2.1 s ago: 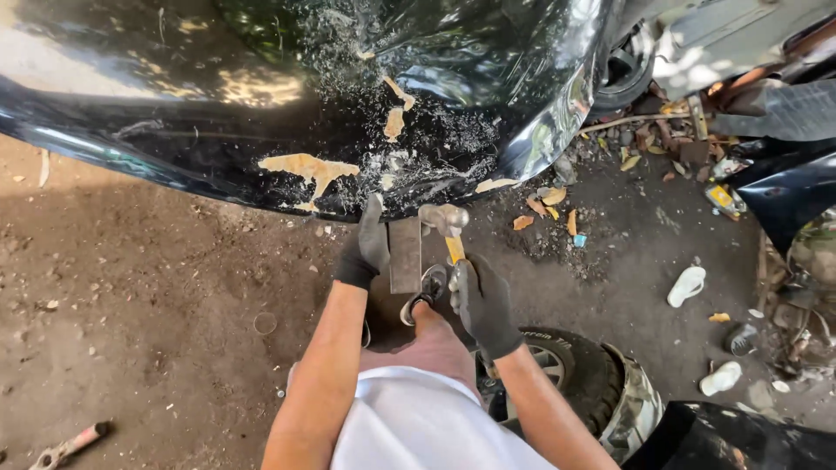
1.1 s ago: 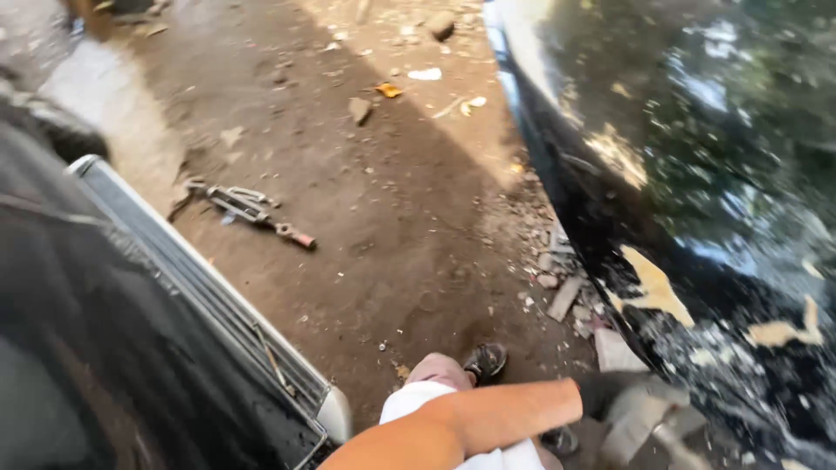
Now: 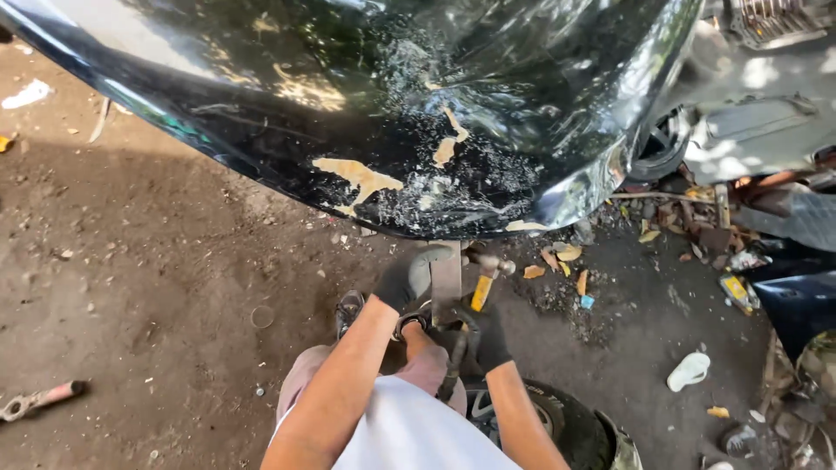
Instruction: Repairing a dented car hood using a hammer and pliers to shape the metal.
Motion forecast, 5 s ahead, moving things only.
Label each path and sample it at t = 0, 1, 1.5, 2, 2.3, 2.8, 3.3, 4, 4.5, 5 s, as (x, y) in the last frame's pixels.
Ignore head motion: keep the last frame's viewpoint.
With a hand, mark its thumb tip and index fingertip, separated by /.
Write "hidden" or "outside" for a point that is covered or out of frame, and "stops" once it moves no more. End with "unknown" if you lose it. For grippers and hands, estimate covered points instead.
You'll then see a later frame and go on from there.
yellow-handled ball-peen hammer: (478, 303) (451, 283) (435, 260) (469, 266) (465, 270) (468, 259) (458, 261) (435, 259) (429, 268) (415, 261)
flat rusty steel bar: (445, 277) (424, 276) (422, 269) (420, 257) (426, 257) (423, 253) (427, 254) (408, 260) (395, 254) (392, 269)
left hand: (441, 253)/(456, 243) (385, 208)/(416, 202) (379, 221)/(409, 228) (379, 199)/(411, 192) (388, 202)/(414, 198) (385, 210)/(411, 197) (388, 211)/(415, 198) (363, 197)/(397, 192) (346, 195)/(386, 193) (346, 204)/(378, 193)
right hand: (457, 308)/(458, 308) (460, 274)/(444, 274) (448, 265)/(443, 261) (469, 261)/(454, 262) (465, 265)/(453, 267) (468, 269)/(452, 271) (458, 274)/(445, 276) (441, 257)/(427, 266) (439, 268)/(421, 276) (423, 261)/(417, 265)

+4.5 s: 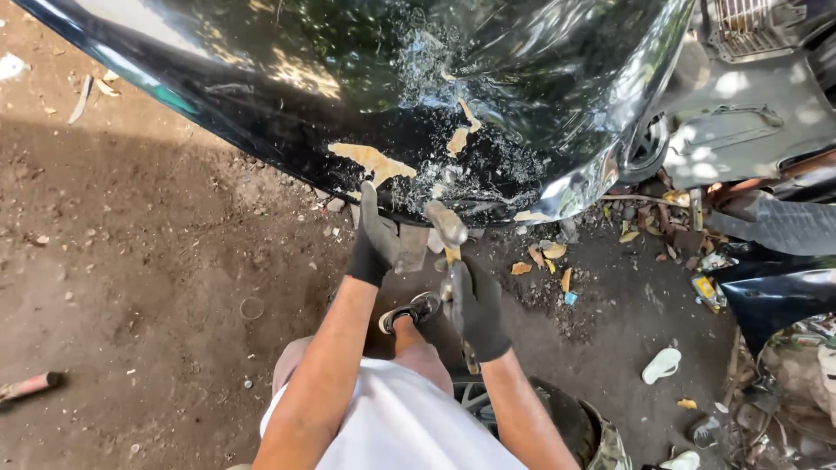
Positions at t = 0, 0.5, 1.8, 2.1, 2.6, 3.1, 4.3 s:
yellow-handled ball-peen hammer: (453, 261) (436, 253) (512, 334) (584, 319) (690, 168) (702, 205) (702, 205)
flat rusty steel bar: (411, 245) (408, 260) (436, 277) (481, 296) (490, 295) (476, 308) (380, 270)
left hand: (364, 185)/(404, 183) (363, 193)/(394, 184) (425, 263)/(430, 264) (473, 277)/(485, 275) (477, 278)/(486, 270) (467, 252)/(466, 272) (408, 238)/(409, 246)
right hand: (457, 261)/(439, 268) (440, 253)/(433, 257) (485, 335)/(484, 334) (549, 322)/(549, 322) (637, 171)/(650, 159) (573, 238)/(540, 240) (588, 250)/(547, 232)

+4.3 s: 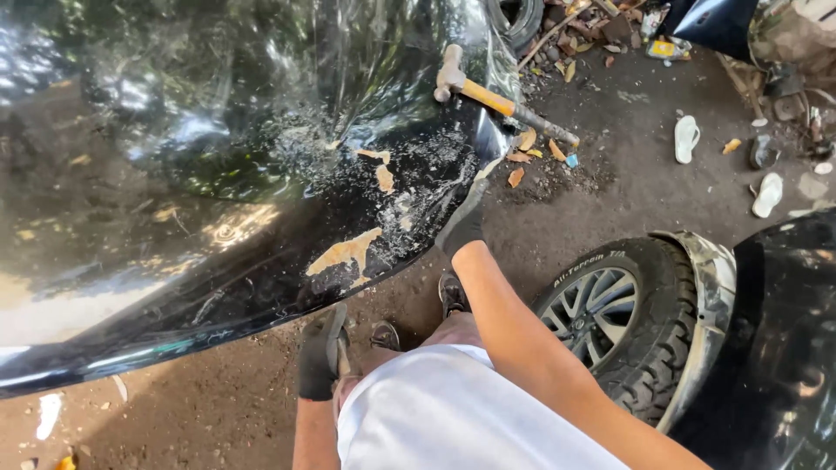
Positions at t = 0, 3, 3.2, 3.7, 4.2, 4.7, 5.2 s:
flat rusty steel bar: (344, 352) hidden hidden (655, 168) (495, 171) (446, 178) (469, 191)
orange-handled adjustable wrench: hidden hidden hidden hidden (631, 170) (547, 226) (539, 214)
left hand: (340, 308)/(348, 311) (586, 156)/(587, 150) (598, 162)/(599, 154) (649, 186)/(642, 163) (497, 179)/(484, 161) (468, 182)/(441, 168) (467, 188)/(464, 197)
right hand: (482, 173)/(446, 181) (791, 143)/(793, 145) (791, 122)/(786, 123) (789, 78)/(787, 69) (634, 198)/(633, 184) (554, 251)/(549, 239) (527, 224)/(528, 222)

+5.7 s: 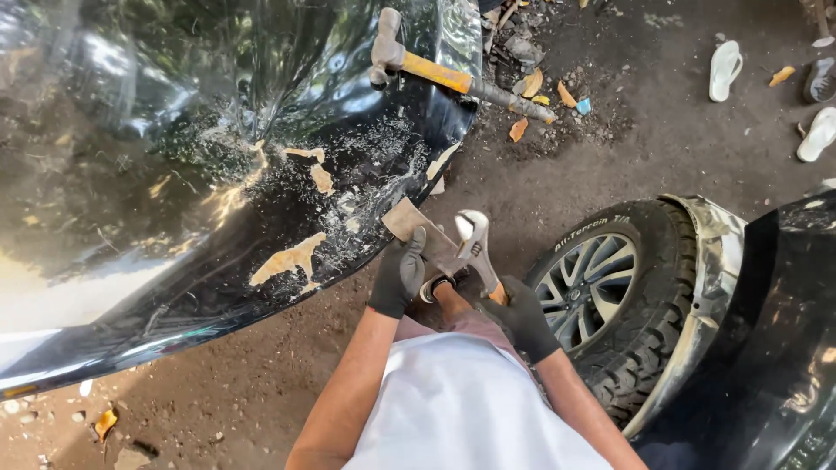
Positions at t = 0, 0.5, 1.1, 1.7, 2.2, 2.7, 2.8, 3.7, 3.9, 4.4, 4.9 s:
flat rusty steel bar: (425, 238) (439, 243) (416, 233) (348, 178) (382, 224) (386, 276) (387, 287) (346, 190) (343, 187) (351, 191) (354, 195)
orange-handled adjustable wrench: (496, 290) (496, 293) (475, 257) (468, 282) (475, 268) (455, 224) (451, 224) (477, 288) (476, 293) (459, 283) (463, 294)
left hand: (422, 240)/(427, 230) (438, 240)/(440, 227) (399, 226)/(406, 233) (326, 167)/(334, 178) (349, 207)/(370, 207) (389, 248)/(421, 260) (392, 256)/(428, 259) (338, 186)/(339, 187) (334, 175)/(333, 163) (343, 186)/(340, 176) (345, 195)/(342, 178)
right hand: (481, 304)/(488, 295) (484, 312)/(480, 304) (463, 272)/(461, 266) (460, 298)/(462, 294) (463, 283)/(465, 289) (440, 244)/(437, 221) (436, 238)/(435, 220) (455, 245)/(448, 243) (451, 240)/(440, 247) (435, 257)/(425, 257) (435, 251)/(426, 257)

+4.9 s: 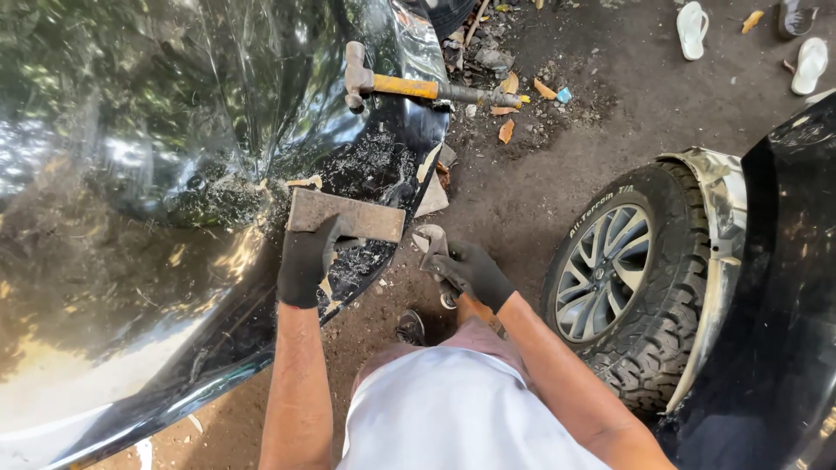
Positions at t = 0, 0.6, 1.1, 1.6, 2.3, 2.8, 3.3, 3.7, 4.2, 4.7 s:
flat rusty steel bar: (346, 217) (383, 268) (388, 267) (373, 251) (362, 214) stops
orange-handled adjustable wrench: (466, 298) (459, 291) (465, 297) (483, 309) (467, 268) (466, 270) (464, 261) (459, 256) (455, 251) (452, 247)
left hand: (336, 218)/(332, 202) (404, 249)/(396, 232) (413, 249)/(410, 242) (375, 225)/(380, 214) (347, 188)/(351, 177) (343, 189)/(347, 177) (346, 196)/(354, 183) (337, 193)/(353, 186) (333, 196)/(348, 189) (356, 213)/(359, 191)
right hand: (433, 259)/(426, 266) (429, 265)/(435, 265) (435, 265)/(429, 260) (446, 268)/(439, 265) (435, 261)/(437, 252) (428, 257)/(428, 234) (428, 246)/(426, 230) (420, 245)/(427, 236) (417, 240)/(415, 223) (419, 233)/(418, 221)

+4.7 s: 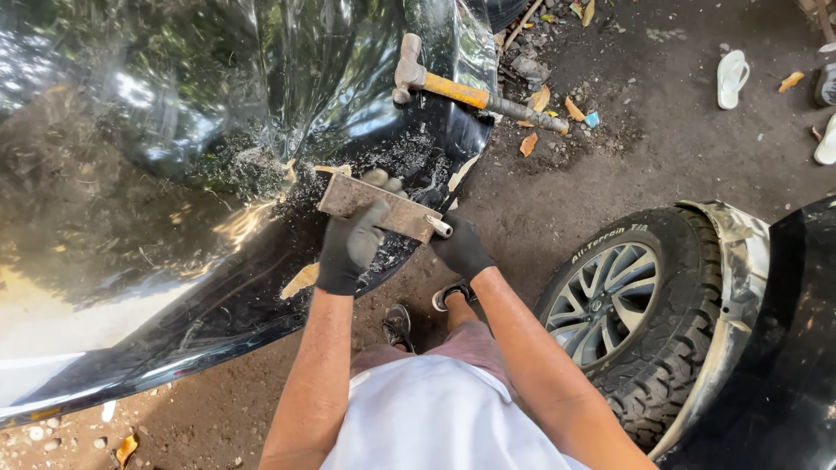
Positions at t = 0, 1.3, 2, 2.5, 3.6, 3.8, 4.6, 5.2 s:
flat rusty steel bar: (380, 209) (402, 244) (401, 231) (398, 241) (411, 244) (401, 230) (410, 227) (412, 225)
orange-handled adjustable wrench: (460, 249) (466, 254) (456, 245) (456, 244) (471, 238) (464, 228) (501, 292) (494, 272)
left hand: (375, 202)/(380, 180) (417, 259)/(390, 239) (414, 238)/(388, 202) (405, 271)/(373, 240) (395, 252)/(382, 256) (388, 244)/(376, 243) (410, 266)/(388, 219) (406, 265)/(390, 223)
right hand: (429, 231)/(429, 220) (436, 249)/(438, 233) (434, 237)/(440, 227) (430, 240)/(443, 233) (445, 232)/(450, 217) (436, 225)/(445, 213) (475, 241)/(463, 257) (465, 218)/(452, 234)

